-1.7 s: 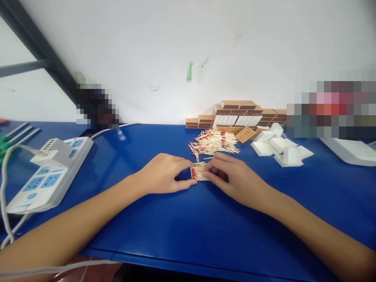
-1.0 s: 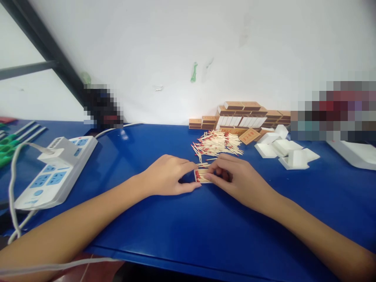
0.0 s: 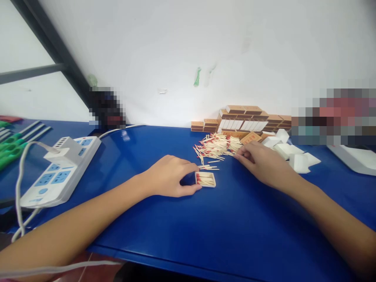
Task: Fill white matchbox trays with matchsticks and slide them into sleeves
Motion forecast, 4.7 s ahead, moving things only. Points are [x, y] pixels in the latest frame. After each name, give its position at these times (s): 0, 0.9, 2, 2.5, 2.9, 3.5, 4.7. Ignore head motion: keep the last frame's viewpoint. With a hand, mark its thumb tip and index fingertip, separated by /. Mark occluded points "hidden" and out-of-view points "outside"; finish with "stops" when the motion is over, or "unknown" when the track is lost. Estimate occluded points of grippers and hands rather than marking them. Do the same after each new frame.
small bunch of red-tipped matchsticks: [231, 154] [224, 158] [205, 173] [205, 177] [206, 178] [206, 179] hidden
right hand: [235, 153]/[243, 159] [230, 160]/[232, 162] [211, 172]/[209, 173] [211, 174]/[212, 179] [208, 176]/[209, 179] [211, 177]/[207, 180] [230, 158]/[235, 162]

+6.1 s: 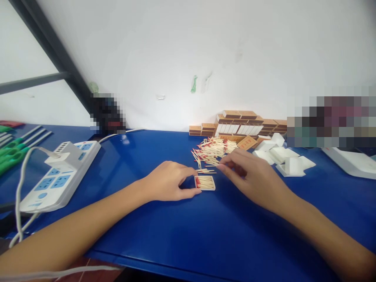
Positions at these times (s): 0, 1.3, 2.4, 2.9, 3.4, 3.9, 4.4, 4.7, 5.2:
white matchbox tray: [205, 183] [204, 182] [205, 172] [201, 162] [199, 166] [197, 162] [197, 165] [197, 165] [203, 176]
brown matchbox sleeve: [247, 143] [249, 144] [239, 154] [226, 161] [221, 170] hidden hidden hidden hidden
small bunch of red-tipped matchsticks: [207, 172] [207, 172] [207, 172] [207, 172] [207, 172] [202, 173] [202, 177] [205, 176] [202, 174]
left hand: [200, 190]/[196, 181] [198, 191]/[194, 181] [199, 183]/[197, 171] [197, 171]/[195, 165] [194, 174]/[192, 164] [191, 171]/[190, 160] [192, 172]/[190, 162] [191, 173]/[190, 162] [196, 184]/[192, 174]
right hand: [224, 164]/[225, 168] [244, 143]/[255, 143] [249, 155]/[244, 152] [239, 162]/[229, 160] [213, 174]/[214, 176] [209, 172]/[211, 174] [206, 177]/[212, 181] [210, 174]/[216, 180] [204, 179]/[210, 181]

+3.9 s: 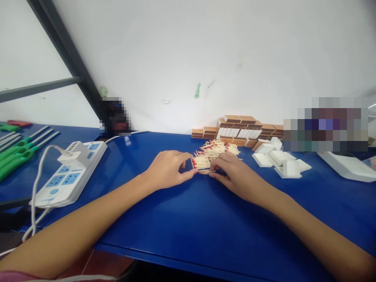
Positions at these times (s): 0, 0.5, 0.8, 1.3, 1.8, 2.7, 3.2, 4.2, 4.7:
white matchbox tray: [201, 163] [201, 165] [201, 166] [206, 176] [206, 179] [207, 175] [208, 174] [210, 168] hidden
brown matchbox sleeve: hidden hidden hidden hidden hidden hidden [233, 172] [230, 168] [220, 178]
left hand: [196, 171]/[194, 161] [196, 172]/[194, 162] [196, 173]/[194, 163] [200, 183]/[196, 174] [202, 187]/[195, 179] [202, 183]/[199, 173] [202, 182]/[201, 171] [203, 176]/[204, 163] [212, 190]/[211, 170]
right hand: [212, 173]/[214, 175] [210, 177]/[214, 181] [213, 174]/[219, 180] [208, 178]/[213, 180] [208, 178]/[211, 182] [217, 173]/[220, 177] [234, 181]/[237, 173] [224, 178]/[222, 164] [214, 187]/[209, 164]

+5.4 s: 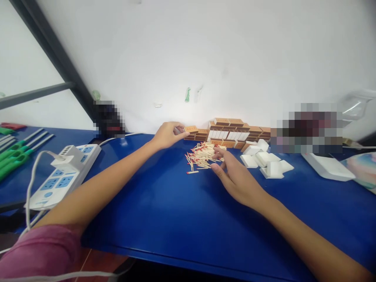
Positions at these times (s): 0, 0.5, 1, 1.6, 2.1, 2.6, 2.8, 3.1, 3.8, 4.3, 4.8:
white matchbox tray: [251, 150] [251, 150] [251, 150] [251, 150] [252, 150] [254, 150] [252, 148] [252, 149] [196, 182] [197, 186] [197, 186]
left hand: [189, 135]/[187, 132] [187, 133]/[184, 127] [185, 172]/[181, 167] [189, 185]/[182, 180] [189, 185]/[183, 180] [190, 185]/[184, 180] [190, 185]/[185, 180] [189, 184]/[184, 179] [195, 196]/[192, 172] [193, 194]/[190, 183] [195, 197]/[192, 182]
right hand: [213, 165]/[213, 149] [210, 168]/[207, 170] [213, 168]/[214, 171] [257, 148]/[260, 145] [248, 150]/[255, 147] [246, 149]/[260, 146] [247, 147]/[258, 145] [245, 146]/[257, 148] [208, 186]/[206, 189] [223, 161]/[225, 163] [222, 161]/[229, 166]

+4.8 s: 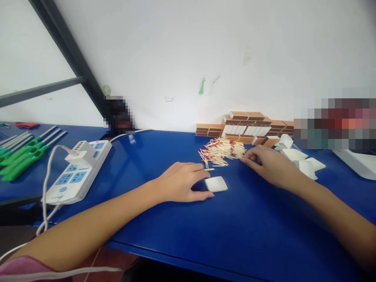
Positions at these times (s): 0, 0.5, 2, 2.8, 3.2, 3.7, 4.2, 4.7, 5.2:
small bunch of red-tipped matchsticks: [239, 158] [230, 169] [216, 184] [216, 184] hidden hidden hidden hidden hidden
small bunch of red-tipped matchsticks: hidden hidden [235, 151] [221, 165] [214, 178] [214, 182] stops
left hand: [214, 196]/[208, 180] [213, 193]/[208, 181] [214, 193]/[209, 181] [213, 191]/[208, 176] [212, 188]/[205, 178] stops
right hand: [241, 157]/[248, 162] [237, 169]/[240, 174] [237, 153]/[244, 157] [226, 169]/[230, 171] [218, 180]/[220, 181] [220, 180]/[222, 184] [225, 170]/[226, 175] [239, 153]/[244, 157] [238, 154]/[245, 160]

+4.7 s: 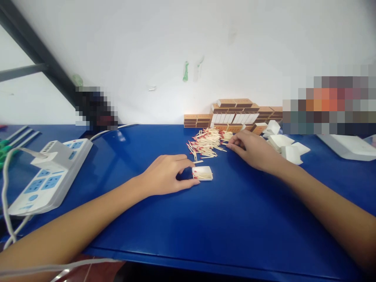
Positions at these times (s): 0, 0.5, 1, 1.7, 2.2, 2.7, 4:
small bunch of red-tipped matchsticks: [225, 143] [225, 146] [220, 149] [202, 170] [202, 174] stops
right hand: [226, 143]/[232, 147] [226, 145]/[233, 150] [224, 149]/[228, 152] [210, 171]/[212, 170] [212, 172]/[213, 175] [204, 177]/[205, 181] [232, 143]/[237, 148]

